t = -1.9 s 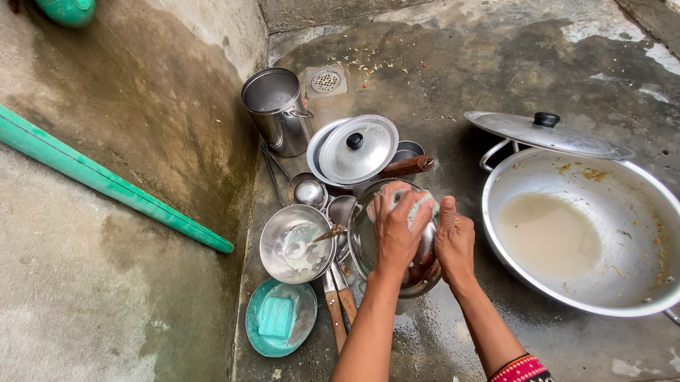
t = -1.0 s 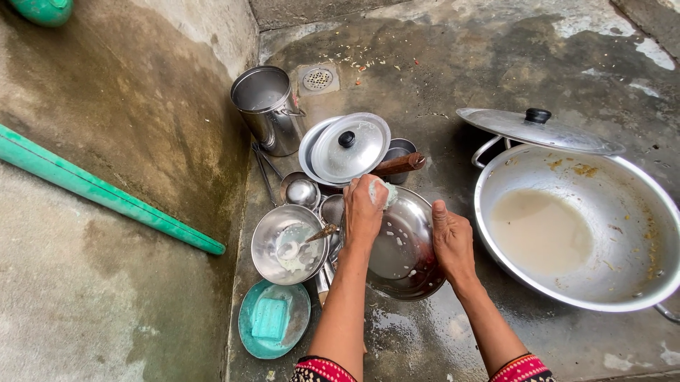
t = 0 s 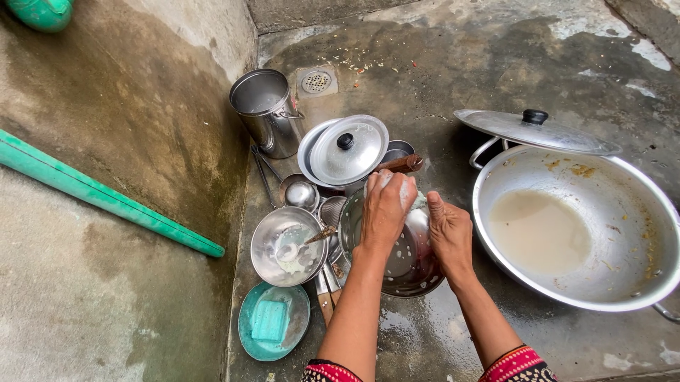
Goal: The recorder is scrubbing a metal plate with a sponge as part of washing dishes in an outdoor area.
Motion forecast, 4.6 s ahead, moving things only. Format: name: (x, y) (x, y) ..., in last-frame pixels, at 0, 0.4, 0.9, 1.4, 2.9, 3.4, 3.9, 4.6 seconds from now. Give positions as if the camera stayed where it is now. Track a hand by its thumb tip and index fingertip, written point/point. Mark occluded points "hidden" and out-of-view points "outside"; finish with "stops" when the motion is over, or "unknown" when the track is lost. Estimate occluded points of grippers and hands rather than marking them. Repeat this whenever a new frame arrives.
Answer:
round steel plate: (393, 242) (394, 243) (400, 243) (394, 246) (394, 241) (388, 248) (398, 235) (410, 226)
pale green scrubbing sponge: (407, 195) (396, 192) (379, 196) (388, 193) (381, 194) (403, 195) (387, 193) (400, 218)
left hand: (413, 181)/(404, 185) (389, 177)/(384, 180) (370, 182)/(366, 191) (395, 188)/(388, 190) (376, 178)/(368, 182) (408, 183)/(400, 185) (383, 177)/(379, 175) (397, 205)/(384, 185)
right hand: (432, 195)/(439, 231) (434, 199)/(434, 234) (444, 203)/(435, 236) (424, 205)/(414, 227) (431, 205)/(427, 228) (420, 203)/(410, 221) (457, 197)/(435, 217) (477, 209)/(455, 220)

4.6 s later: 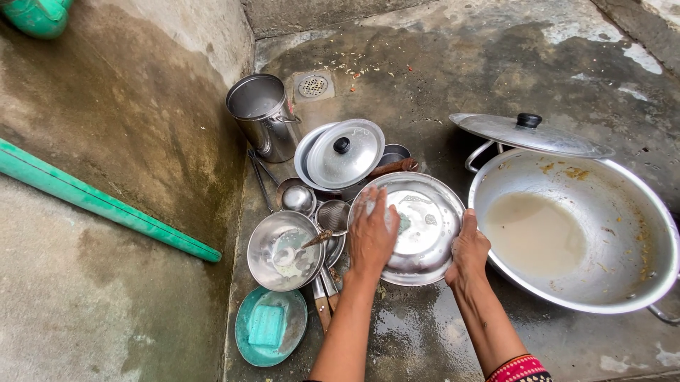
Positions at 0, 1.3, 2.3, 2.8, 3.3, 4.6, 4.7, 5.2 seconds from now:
round steel plate: (407, 229) (389, 241) (385, 240) (387, 231) (394, 228) (383, 239) stops
pale green scrubbing sponge: (396, 221) (373, 202) hidden hidden (379, 225) (416, 216) (412, 217) (407, 193)
left hand: (393, 208)/(380, 189) (375, 188)/(360, 194) (406, 206)/(391, 183) (436, 239)/(437, 218) (384, 228)/(380, 204) (424, 220)/(426, 204) (431, 231)/(431, 214) (424, 204)/(427, 188)
right hand: (472, 211)/(452, 222) (449, 214)/(426, 227) (443, 213)/(420, 225) (452, 207)/(434, 222) (457, 204)/(435, 215) (441, 203)/(419, 219) (443, 204)/(421, 221) (440, 204)/(423, 230)

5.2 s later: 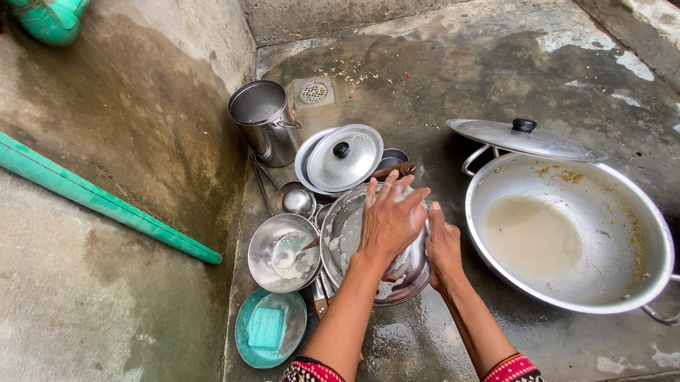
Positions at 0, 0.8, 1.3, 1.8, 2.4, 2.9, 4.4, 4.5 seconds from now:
round steel plate: (378, 243) (381, 242) (377, 247) (376, 255) (382, 252) (392, 240) (384, 239) (383, 240)
left hand: (422, 206)/(425, 190) (370, 184)/(364, 179) (384, 191)/(381, 183) (421, 217)/(416, 207) (384, 190)/(383, 187) (364, 198)/(357, 184) (433, 223)/(436, 212) (428, 216)/(430, 208)
right hand: (437, 206)/(421, 232) (440, 207)/(424, 235) (430, 210)/(408, 230) (435, 210)/(412, 238) (445, 216)/(424, 237) (459, 217)/(435, 230) (449, 216)/(427, 226) (448, 215)/(425, 225)

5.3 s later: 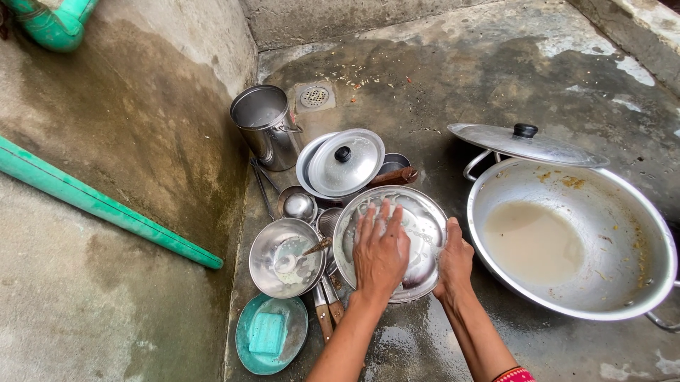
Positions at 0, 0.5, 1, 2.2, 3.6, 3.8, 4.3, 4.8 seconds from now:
round steel plate: (391, 244) (388, 243) (380, 248) (391, 246) (393, 249) (399, 245) (404, 235) (404, 243)
pale green scrubbing sponge: hidden hidden hidden hidden hidden hidden (339, 209) (345, 223)
left hand: (401, 230)/(397, 207) (434, 251)/(442, 227) (422, 213)/(421, 192) (437, 263)/(440, 255) (390, 213)/(387, 196) (368, 209)/(360, 198) (346, 196)/(342, 197) (337, 207)/(349, 211)
right hand: (454, 220)/(431, 227) (452, 221)/(434, 232) (439, 218)/(417, 229) (452, 221)/(433, 224) (454, 222)/(433, 231) (460, 221)/(438, 228) (469, 222)/(450, 221) (448, 236)/(441, 237)

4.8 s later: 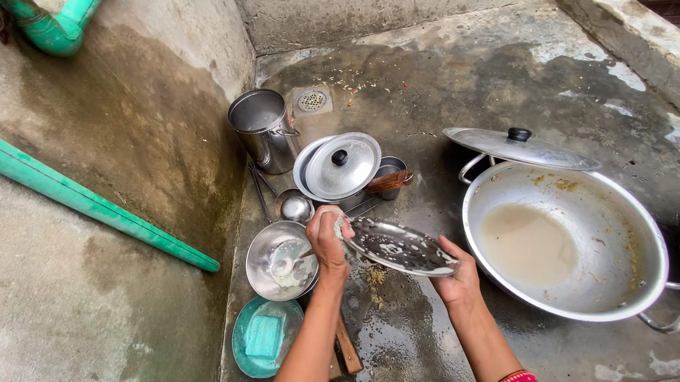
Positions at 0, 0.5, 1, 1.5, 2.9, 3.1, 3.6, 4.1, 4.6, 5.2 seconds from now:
round steel plate: (399, 246) (395, 255) (387, 256) (392, 246) (383, 249) (390, 254) (401, 262) (406, 272) (399, 277) (392, 271)
pale green scrubbing sponge: (341, 226) (364, 213) (419, 243) (412, 261) (316, 243) (318, 242) (328, 240) (343, 245) (355, 255) (369, 263)
left hand: (332, 211)/(345, 214) (377, 211)/(355, 197) (430, 264)/(415, 225) (421, 280)/(419, 257) (327, 245)/(314, 229) (329, 242)/(315, 227) (340, 241)/(327, 226) (355, 247)/(343, 230) (364, 259)/(353, 239) (376, 272)/(368, 252)
right hand: (443, 239)/(436, 239) (444, 235)/(427, 230) (437, 233)/(420, 225) (443, 225)/(432, 219) (432, 228)/(423, 220) (439, 236)/(431, 227) (450, 250)/(440, 245) (454, 261)/(446, 254) (442, 265)/(434, 258) (428, 262)/(423, 256)

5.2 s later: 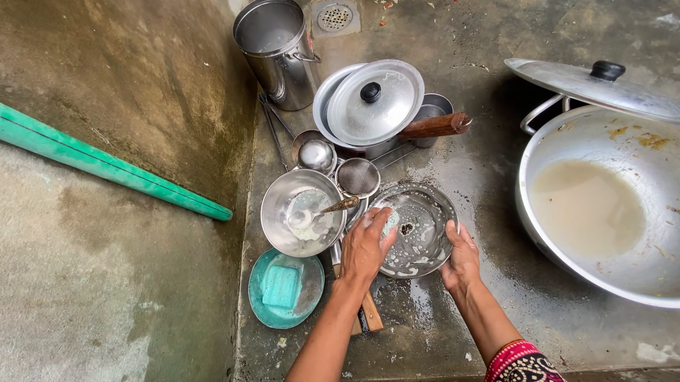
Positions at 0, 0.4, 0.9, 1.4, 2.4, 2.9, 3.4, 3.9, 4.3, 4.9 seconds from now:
round steel plate: (410, 230) (402, 227) (400, 228) (393, 225) stops
pale green scrubbing sponge: (388, 222) (384, 224) (377, 228) (371, 239) (358, 248) (343, 243) (323, 252) (299, 268) (296, 268) (291, 262)
left hand: (395, 232)/(387, 209) (389, 234)/(381, 210) (386, 232)/(378, 210) (375, 231)/(371, 217) (360, 242)/(356, 226) (345, 258)/(337, 225) (326, 267)/(314, 238) (300, 283)/(290, 254) (295, 279)/(284, 255) (278, 279)/(271, 253)
right hand: (452, 223)/(446, 215) (437, 228)/(437, 216) (430, 226)/(448, 218) (388, 237)/(393, 204) (358, 272)/(355, 226) (343, 262)/(340, 225) (326, 264)/(321, 237) (305, 284)/(300, 250) (308, 290)/(298, 251) (301, 284)/(297, 244)

